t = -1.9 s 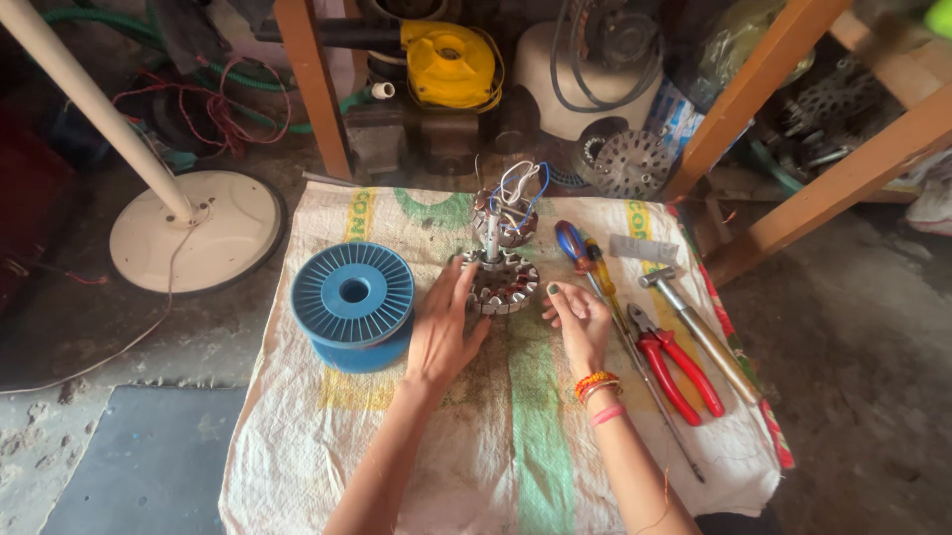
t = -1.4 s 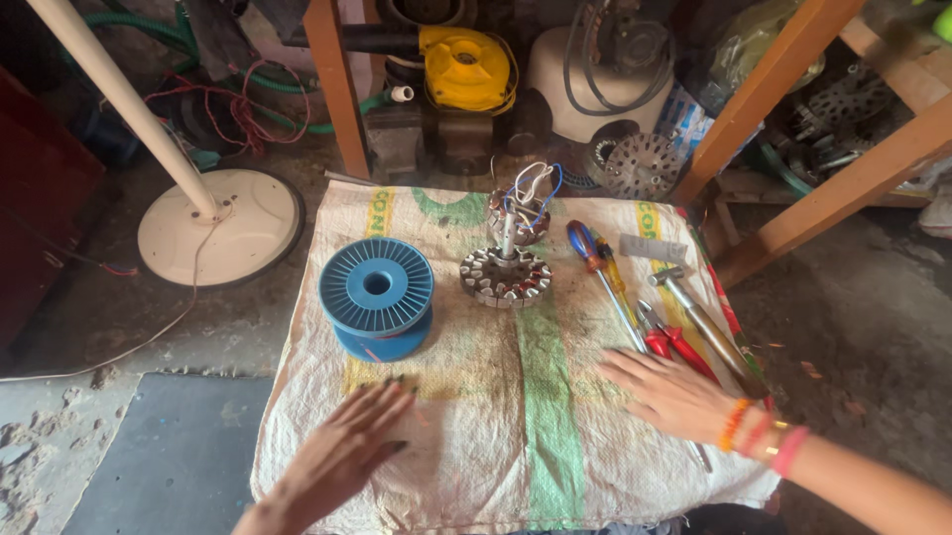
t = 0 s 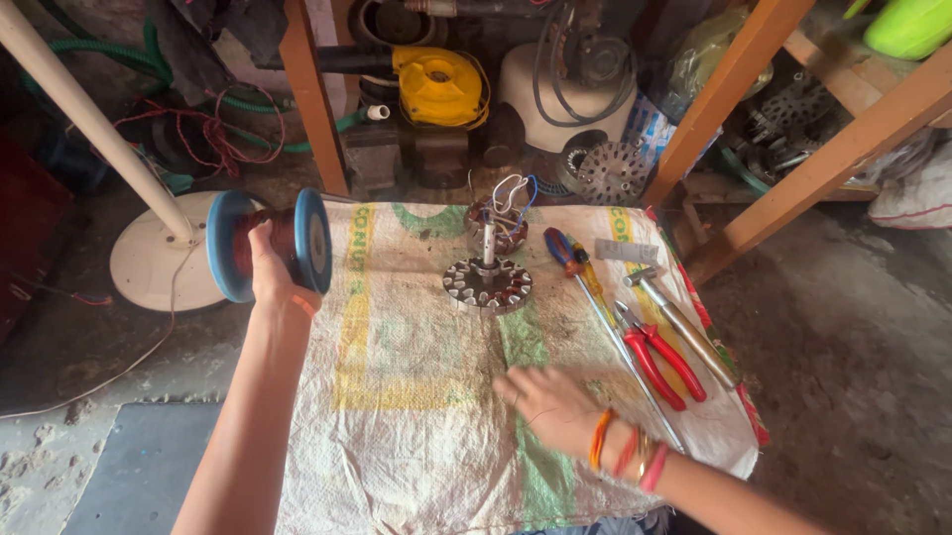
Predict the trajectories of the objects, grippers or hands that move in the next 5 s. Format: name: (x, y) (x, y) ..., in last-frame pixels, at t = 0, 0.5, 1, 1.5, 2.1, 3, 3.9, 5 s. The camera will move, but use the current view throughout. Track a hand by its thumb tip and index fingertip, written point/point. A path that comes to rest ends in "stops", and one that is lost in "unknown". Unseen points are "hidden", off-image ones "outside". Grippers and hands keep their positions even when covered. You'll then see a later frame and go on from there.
blue spool of copper wire: (269, 245) (356, 256) (381, 297) (382, 343) (361, 311) (329, 330) (368, 330) (342, 317)
left hand: (263, 217)/(289, 213) (389, 256)/(338, 253) (411, 306)/(381, 287) (346, 351)/(378, 327) (373, 315)/(351, 300) (327, 343)/(330, 321) (345, 347)/(378, 325) (341, 330)/(327, 306)
right hand: (538, 408)/(496, 383) (518, 327)/(473, 259) (450, 312)/(447, 270) (478, 310)/(470, 304) (442, 404)/(435, 395) (436, 406)/(427, 396) (446, 394)/(437, 389) (470, 388)/(462, 382)

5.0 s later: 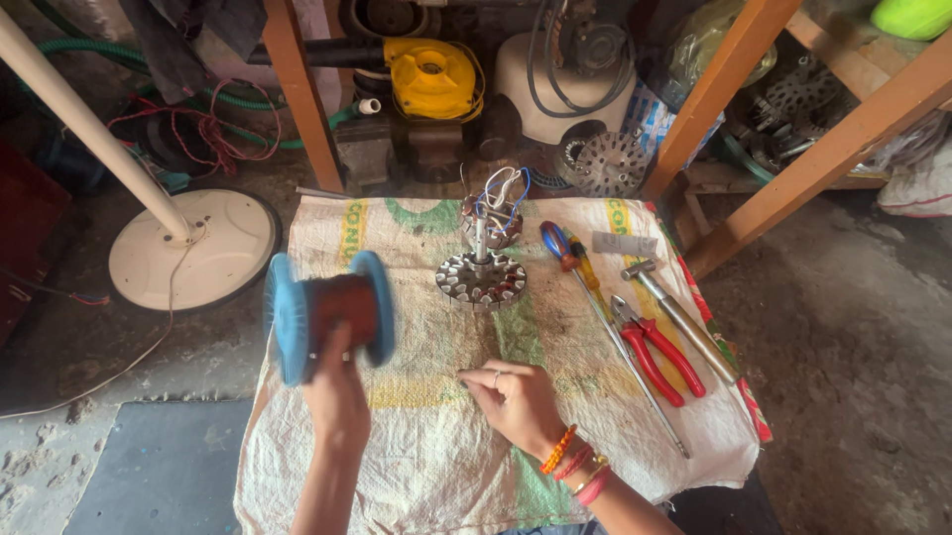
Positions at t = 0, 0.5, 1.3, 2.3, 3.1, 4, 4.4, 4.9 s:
blue spool of copper wire: (333, 315) (360, 324) (356, 323) (335, 317) (360, 354) (351, 308) stops
left hand: (336, 327)/(323, 304) (370, 345)/(346, 322) (367, 334)/(350, 318) (300, 326)/(335, 302) (314, 354)/(352, 338) (375, 337)/(328, 306) (477, 431)/(479, 389) (493, 325)/(499, 295)
right hand: (469, 384)/(461, 378) (454, 368)/(460, 314) (428, 397)/(410, 381) (428, 404)/(431, 382) (485, 332)/(480, 306) (514, 331)/(517, 311) (505, 320)/(517, 290) (525, 322)/(531, 295)

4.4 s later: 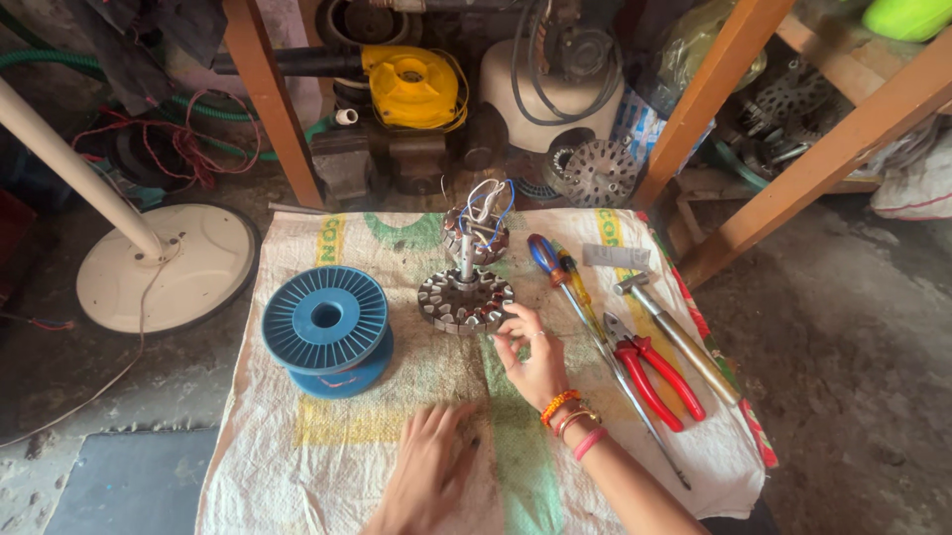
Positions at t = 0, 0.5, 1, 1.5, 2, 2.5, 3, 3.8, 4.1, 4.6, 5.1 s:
left hand: (468, 453)/(468, 409) (482, 341)/(488, 310) (473, 341)/(478, 304) (471, 343)/(472, 302) (471, 345)/(480, 315) (469, 346)/(476, 310) stops
right hand: (495, 336)/(507, 304) (516, 338)/(521, 309) (509, 334)/(535, 300) (513, 327)/(515, 309) (493, 355)/(511, 308) (495, 347)/(499, 313) (555, 325)/(585, 311) (504, 340)/(513, 305) (501, 339)/(507, 310) (515, 334)/(519, 312) (512, 323)/(534, 290)

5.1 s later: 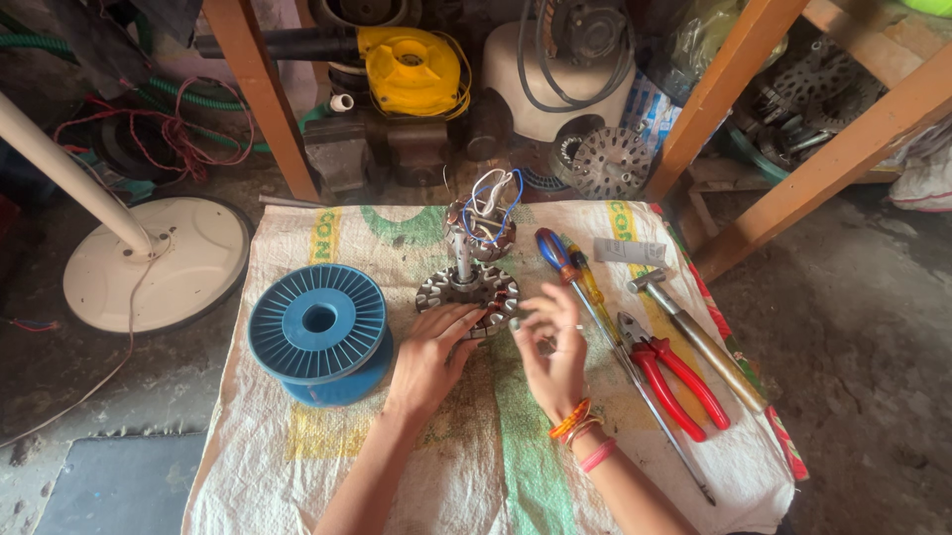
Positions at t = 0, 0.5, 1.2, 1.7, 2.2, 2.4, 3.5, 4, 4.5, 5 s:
right hand: (518, 321)/(541, 287) (526, 323)/(531, 307) (507, 343)/(504, 324) (591, 312)/(607, 303) (514, 330)/(522, 301) (511, 339)/(509, 319) (517, 328)/(528, 291) (507, 347)/(509, 310) (548, 325)/(559, 296) (553, 326)/(552, 302)

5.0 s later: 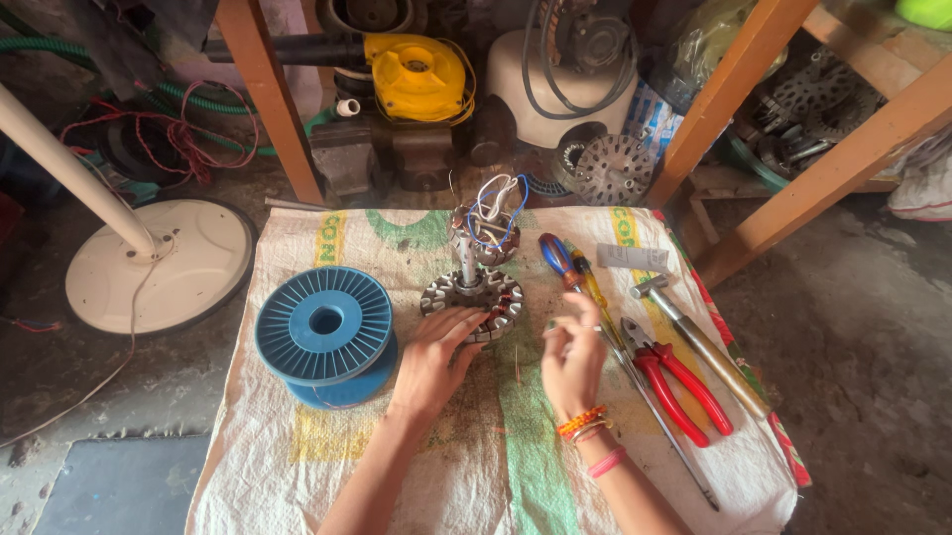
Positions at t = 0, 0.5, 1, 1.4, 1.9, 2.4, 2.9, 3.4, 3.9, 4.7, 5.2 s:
red-handled pliers: (669, 377) (669, 377) (669, 377) (669, 377) (669, 377) (669, 377) (653, 362) (603, 292) (548, 312) (534, 311) (539, 318)
left hand: (479, 346)/(481, 309) (478, 348)/(482, 311) (480, 347)/(482, 310) (478, 347)/(480, 309) (467, 357)/(439, 289) (489, 363)/(475, 310) (467, 336)/(462, 311) (459, 340)/(441, 285) (460, 347)/(442, 279) (451, 333)/(440, 279) (452, 332)/(440, 278)
right hand: (554, 331)/(554, 307) (548, 322)/(582, 284) (527, 329)/(520, 309) (516, 351)/(501, 327) (575, 321)/(567, 301) (522, 334)/(530, 305) (645, 394)/(674, 338) (606, 331)/(621, 267) (563, 345)/(568, 284) (558, 349)/(561, 294) (555, 358)/(563, 303)

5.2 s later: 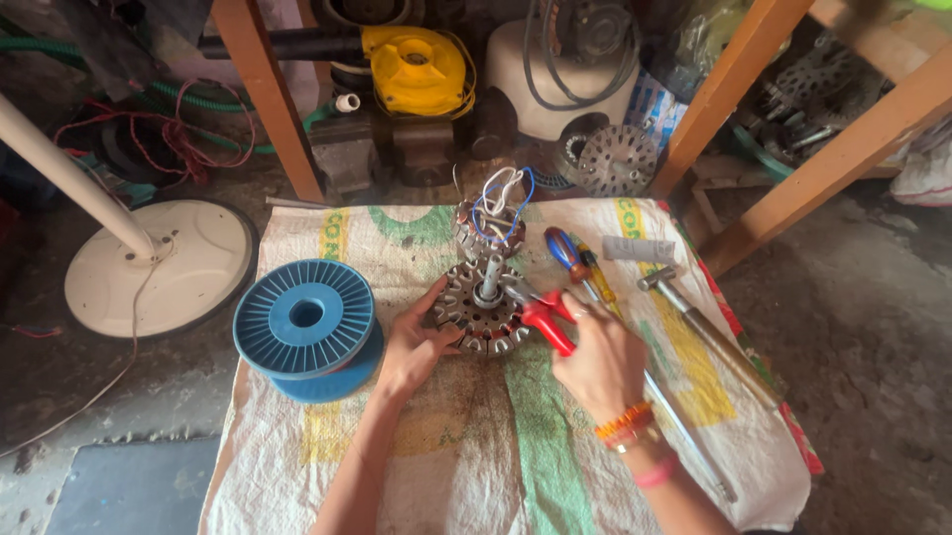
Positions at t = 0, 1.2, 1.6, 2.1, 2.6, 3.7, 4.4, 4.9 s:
red-handled pliers: (544, 312) (529, 306) (626, 291) (659, 322) stops
left hand: (456, 329)/(443, 274) (458, 329)/(443, 275) (456, 326)/(441, 275) (454, 325)/(436, 275) (478, 332)/(472, 294) (485, 345)/(492, 311) (482, 344)/(491, 318) (479, 343)/(492, 319)
right hand: (561, 352)/(567, 297) (547, 341)/(555, 279) (628, 323)/(651, 277) (487, 381)/(494, 324) (526, 347)/(528, 307) (544, 327)/(550, 321) (501, 334)/(504, 318) (503, 343)/(511, 331)

